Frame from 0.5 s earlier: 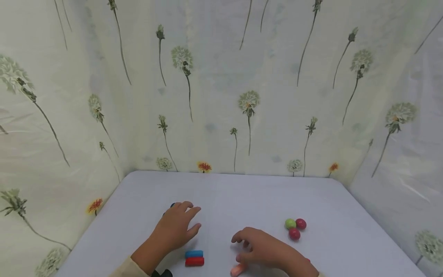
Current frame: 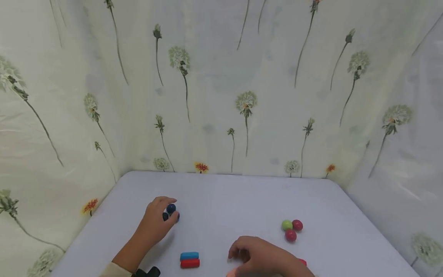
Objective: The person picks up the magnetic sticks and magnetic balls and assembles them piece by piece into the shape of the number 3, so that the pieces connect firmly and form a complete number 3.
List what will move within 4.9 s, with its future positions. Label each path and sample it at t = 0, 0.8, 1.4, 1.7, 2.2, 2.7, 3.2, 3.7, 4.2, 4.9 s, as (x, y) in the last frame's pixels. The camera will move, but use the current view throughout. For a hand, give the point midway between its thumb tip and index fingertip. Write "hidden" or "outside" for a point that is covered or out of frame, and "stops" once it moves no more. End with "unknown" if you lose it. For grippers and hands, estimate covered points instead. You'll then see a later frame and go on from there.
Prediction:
peach magnetic stick: (232, 273) (238, 266) (236, 251) (237, 247) (236, 244) (235, 241) (235, 239) (234, 239) stops
dark blue magnetic ball: (165, 216) (165, 217) (166, 223) (166, 224) (172, 229) (184, 232) (199, 233) (213, 233) (216, 236) (218, 239)
left hand: (188, 204) (180, 209) (179, 218) (179, 221) (185, 226) (196, 229) (211, 230) (224, 230) (228, 233) (228, 235)
right hand: (241, 261) (246, 261) (244, 247) (245, 244) (244, 242) (243, 239) stops

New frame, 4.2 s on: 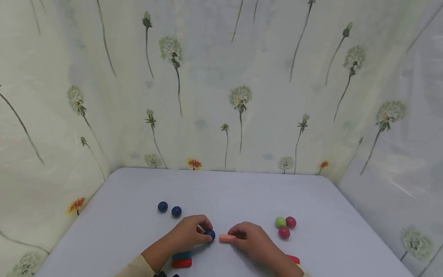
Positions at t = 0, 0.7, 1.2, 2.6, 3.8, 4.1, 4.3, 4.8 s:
red magnetic ball: (284, 232) (284, 232) (284, 232) (284, 232) (262, 239) (251, 239) (245, 240) (238, 240)
right hand: (236, 235) (236, 234) (247, 225) (289, 228) (269, 236) (259, 236) (254, 236) (247, 235)

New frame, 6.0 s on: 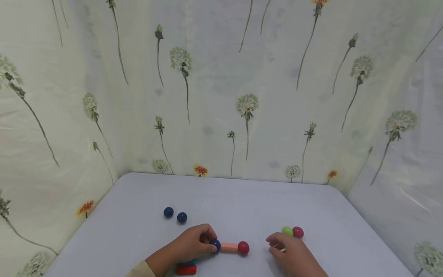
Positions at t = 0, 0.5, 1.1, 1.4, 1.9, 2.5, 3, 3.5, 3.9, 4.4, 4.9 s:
red magnetic stick: (299, 270) (299, 270) (298, 273) (300, 273) (302, 270) (299, 267) (291, 256) (272, 249) (262, 243) (253, 235) (240, 229)
right hand: (274, 243) (293, 255) (302, 262) (303, 265) (307, 264) (306, 263) (298, 254) (281, 249) (271, 242) (263, 234) (251, 229)

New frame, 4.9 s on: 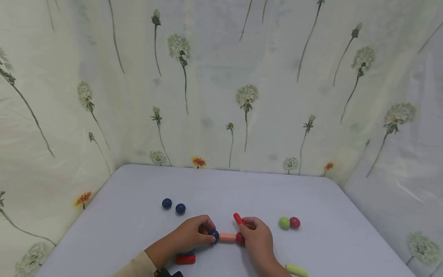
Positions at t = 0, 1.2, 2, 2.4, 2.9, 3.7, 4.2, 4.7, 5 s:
right hand: (249, 220) (249, 227) (250, 223) (250, 222) (252, 222) (250, 222) (251, 221) (264, 216) (278, 211)

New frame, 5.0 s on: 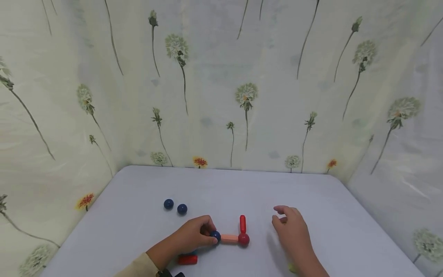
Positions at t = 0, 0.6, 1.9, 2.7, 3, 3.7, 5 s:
red magnetic ball: (298, 221) (298, 221) (298, 221) (294, 214) (280, 212) (249, 208) (241, 215)
right hand: (280, 210) (303, 212) (306, 217) (302, 207) (287, 206) (257, 203) (250, 210)

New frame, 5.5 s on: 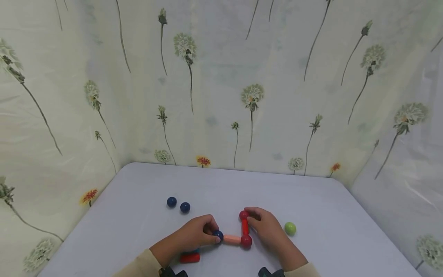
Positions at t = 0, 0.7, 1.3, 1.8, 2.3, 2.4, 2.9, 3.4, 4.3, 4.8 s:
lime green magnetic stick: (302, 271) (302, 271) (302, 271) (302, 271) (301, 271) (302, 272) (302, 273) (296, 261) (263, 229) (254, 208)
right hand: (253, 211) (257, 212) (276, 238) (294, 253) (303, 264) (303, 265) (307, 268) (303, 258) (271, 229) (263, 206)

